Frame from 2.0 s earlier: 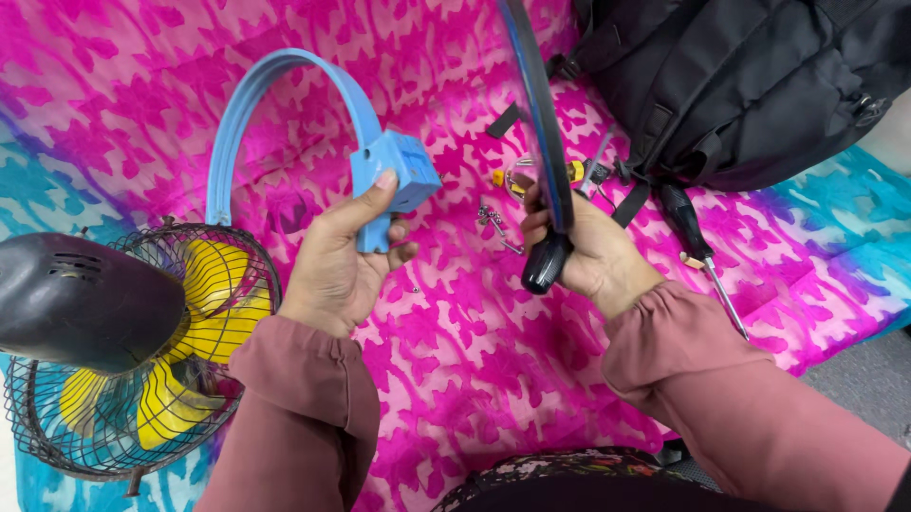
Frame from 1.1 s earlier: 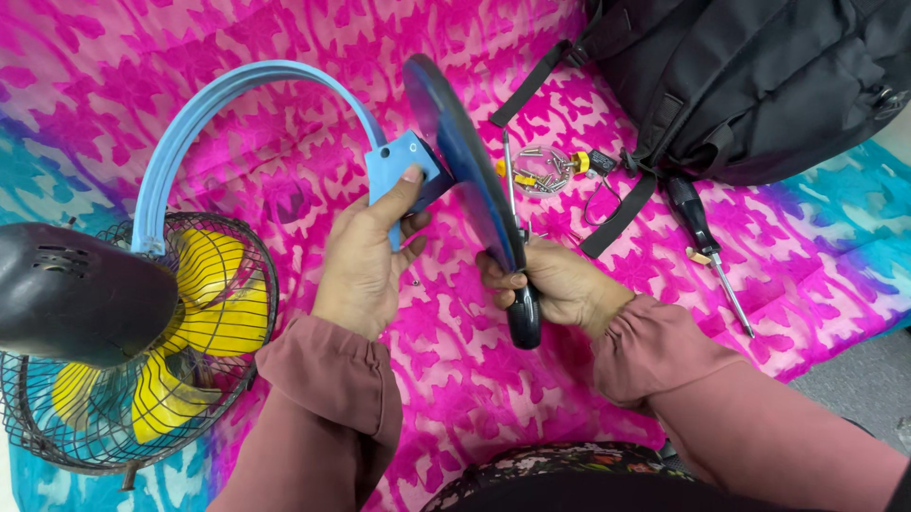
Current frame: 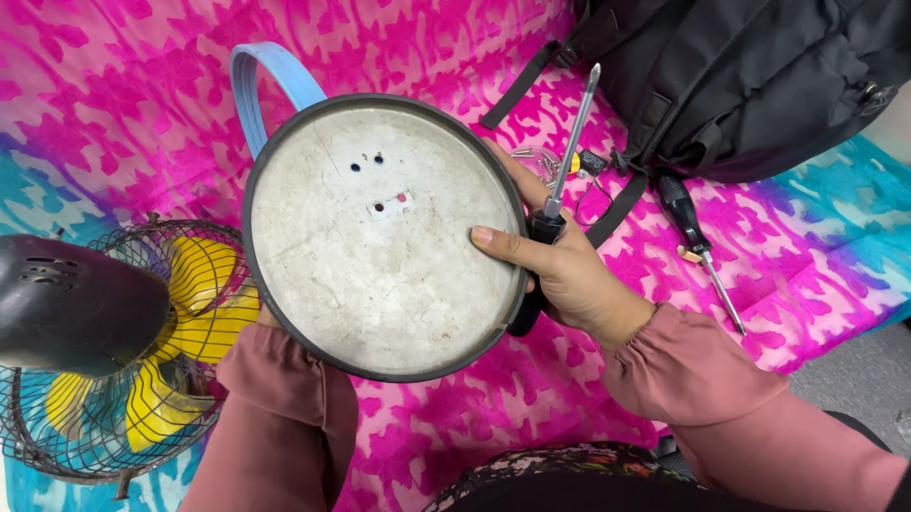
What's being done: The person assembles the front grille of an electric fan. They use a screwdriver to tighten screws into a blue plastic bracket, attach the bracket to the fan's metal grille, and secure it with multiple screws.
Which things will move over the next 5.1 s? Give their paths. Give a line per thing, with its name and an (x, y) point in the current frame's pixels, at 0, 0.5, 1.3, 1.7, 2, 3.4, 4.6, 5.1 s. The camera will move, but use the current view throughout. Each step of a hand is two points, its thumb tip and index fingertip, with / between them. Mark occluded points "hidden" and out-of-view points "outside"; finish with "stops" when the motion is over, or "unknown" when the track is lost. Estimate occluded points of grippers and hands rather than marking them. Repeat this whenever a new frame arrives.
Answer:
blue curved plastic bracket: (282, 68) (325, 68) (310, 159) (348, 182) (368, 206) (378, 212) (383, 238) (416, 249)
round metal base plate with black rim: (386, 238) (348, 239) (436, 248) (397, 297) stops
black-handled screwdriver: (552, 206) (533, 206) (519, 236) (472, 191) (430, 192) (440, 212) (439, 227) (471, 222)
left hand: (303, 251)/(320, 222) (293, 190)/(295, 161) (343, 200)/(283, 151) (376, 221)/(326, 165) (388, 228)/(345, 180) (372, 240)/(367, 201) (362, 242)/(395, 241) (421, 253)/(387, 212)
right hand: (480, 236)/(486, 151) (462, 234)/(472, 147) (489, 247)/(501, 222) (428, 192)/(434, 221) (385, 161)/(380, 202) (401, 209)/(395, 172) (383, 290)/(380, 208) (416, 239)/(414, 244)

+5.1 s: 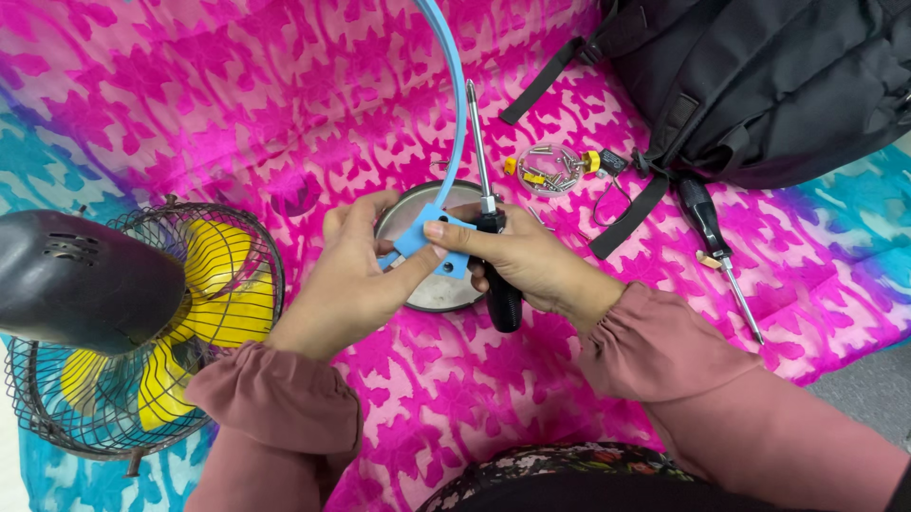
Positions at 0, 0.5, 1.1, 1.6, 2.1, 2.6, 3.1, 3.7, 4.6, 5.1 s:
blue curved plastic bracket: (434, 239) (422, 230) (422, 220) (406, 199) (385, 189) (345, 216) (361, 198) (401, 208) (390, 220) (385, 224)
black-handled screwdriver: (490, 213) (478, 204) (479, 195) (465, 195) (454, 182) (476, 154) (415, 208) (454, 279) (433, 252) (436, 241)
left hand: (439, 243)/(406, 201) (391, 258)/(392, 227) (368, 260)/(382, 221) (387, 216)/(376, 166) (382, 214)/(374, 165) (297, 199)/(331, 177) (300, 184)/(367, 164) (334, 187)/(399, 178) (375, 249)/(447, 290) (420, 274)/(380, 193)
right hand: (435, 228)/(431, 234) (429, 198)/(417, 223) (432, 188)/(416, 216) (436, 186)/(418, 205) (402, 184)/(396, 189) (415, 159)/(424, 153) (358, 265)/(393, 149) (384, 261)/(404, 164) (391, 263)/(442, 206) (383, 266)/(431, 207)

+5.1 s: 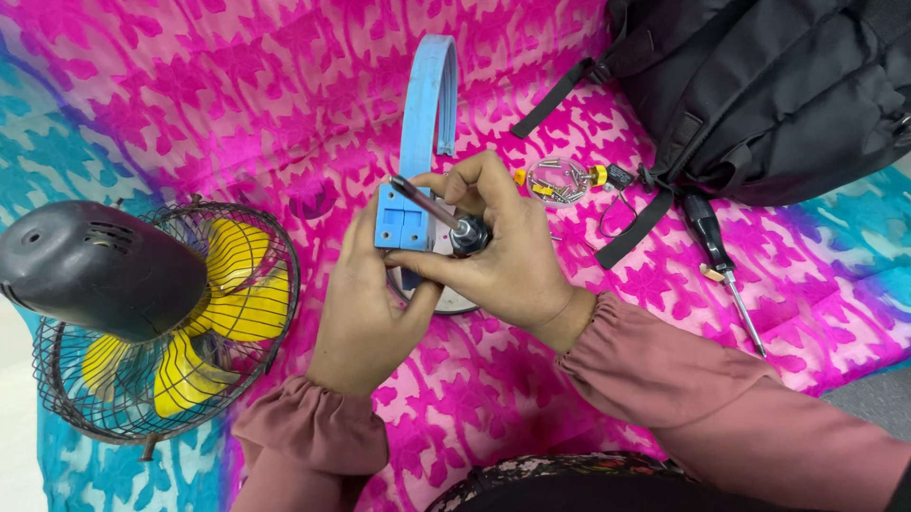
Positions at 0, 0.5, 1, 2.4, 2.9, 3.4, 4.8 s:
blue curved plastic bracket: (404, 216) (387, 216) (299, 166) (223, 223) (326, 230) (260, 213) (278, 209)
black-handled screwdriver: (460, 228) (446, 226) (443, 201) (505, 219) (456, 263) (456, 263) hidden
small silver screw: hidden hidden hidden hidden hidden (534, 221) (291, 217)
left hand: (436, 268)/(400, 187) (412, 245)/(381, 201) (342, 188)/(296, 160) (271, 228)/(218, 220) (365, 243)/(302, 212) (299, 228)/(259, 213) (307, 220)/(295, 196)
right hand: (402, 256)/(450, 200) (385, 268)/(416, 207) (384, 234)/(397, 144) (512, 248)/(508, 210) (521, 213)/(522, 207) (542, 224)/(541, 218) (325, 219)/(302, 199)

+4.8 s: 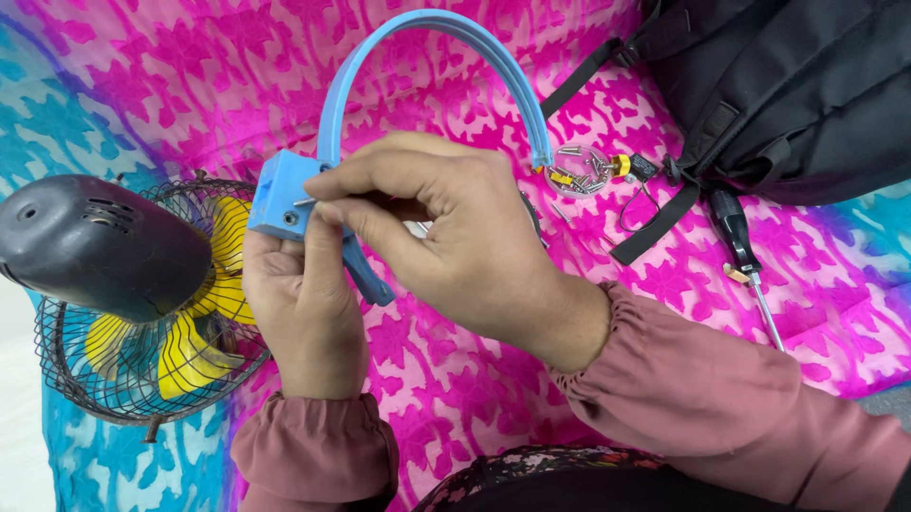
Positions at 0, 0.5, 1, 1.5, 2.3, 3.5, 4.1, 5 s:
blue curved plastic bracket: (290, 193) (296, 192) (297, 193) (304, 191) (311, 193) (316, 201) (308, 194) (431, 226)
small silver screw: (305, 202) (307, 211) (311, 211) (312, 214) (314, 218) (316, 223) (331, 202) (442, 201)
left hand: (319, 206)/(308, 180) (330, 214)/(304, 186) (337, 214)/(308, 183) (345, 212)/(318, 188) (339, 216)/(316, 189) (336, 220)/(317, 195) (328, 211)/(332, 186) (414, 259)/(428, 187)
right hand: (340, 206)/(316, 184) (339, 214)/(322, 196) (342, 209)/(332, 190) (324, 216)/(336, 205) (336, 228)/(331, 214) (333, 224)/(345, 215) (343, 213)/(346, 187) (464, 184)/(447, 167)

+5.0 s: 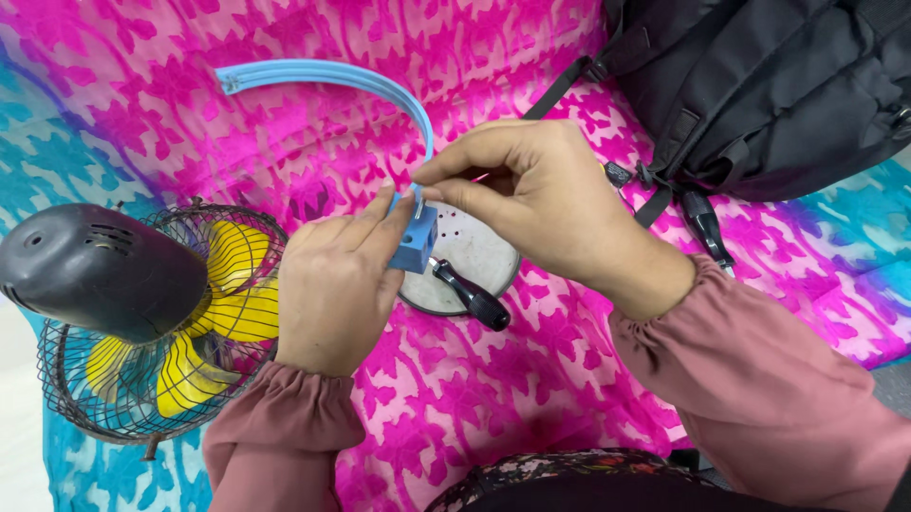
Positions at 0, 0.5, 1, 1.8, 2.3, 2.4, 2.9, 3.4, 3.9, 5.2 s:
blue curved plastic bracket: (413, 232) (401, 240) (396, 231) (387, 216) (398, 211) (399, 216) (385, 269) (372, 268) stops
black-handled screwdriver: (453, 279) (453, 279) (453, 279) (453, 279) (453, 279) (453, 279) (446, 269) (442, 263) (429, 249) (420, 280)
small silver screw: (419, 206) (404, 210) (392, 214) hidden hidden hidden hidden (374, 280) hidden hidden
left hand: (397, 265)/(407, 194) (386, 260)/(382, 228) (382, 252)/(379, 199) (384, 242)/(366, 184) (379, 236)/(370, 189) (375, 243)/(354, 204) (374, 261)/(384, 272) (360, 273)/(371, 272) (363, 281)/(372, 271) (366, 283)/(371, 269)
right hand: (439, 189)/(422, 172) (402, 213)/(388, 202) (402, 199)/(391, 188) (411, 249)/(388, 201) (408, 242)/(404, 192) (411, 246)/(414, 200) (401, 309)/(395, 275) (468, 316)/(474, 275) (466, 266)/(466, 231) (458, 291)/(451, 255)

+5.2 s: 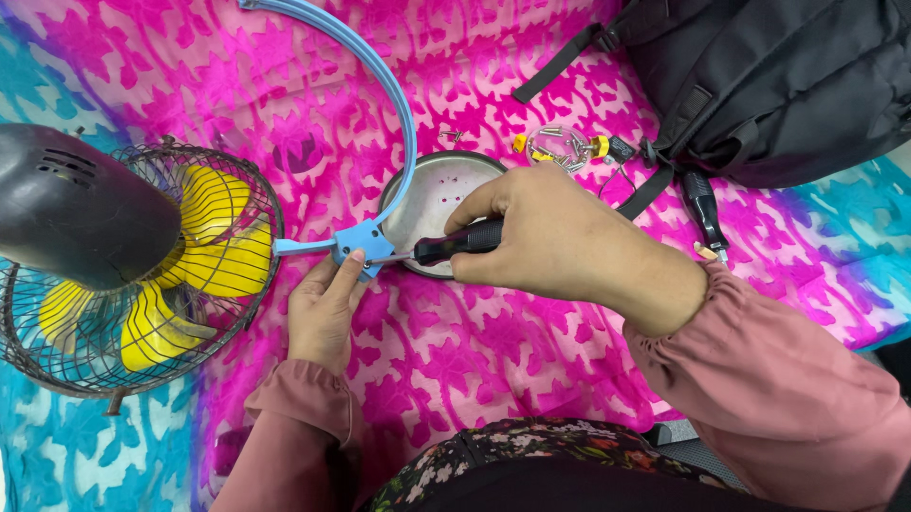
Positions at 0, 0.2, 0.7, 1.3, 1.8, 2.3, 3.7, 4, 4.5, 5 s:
black-handled screwdriver: (438, 249) (437, 258) (429, 238) (430, 197) (428, 205) (422, 209) (427, 194) (426, 196) (435, 194) (432, 191)
right hand: (462, 268)/(455, 230) (467, 285)/(441, 241) (452, 242)/(454, 190) (447, 189)/(446, 111) (445, 182)/(445, 122) (440, 186)/(440, 123) (424, 162)/(439, 71) (441, 168)/(440, 87) (439, 177)/(433, 109) (434, 180)/(433, 84)

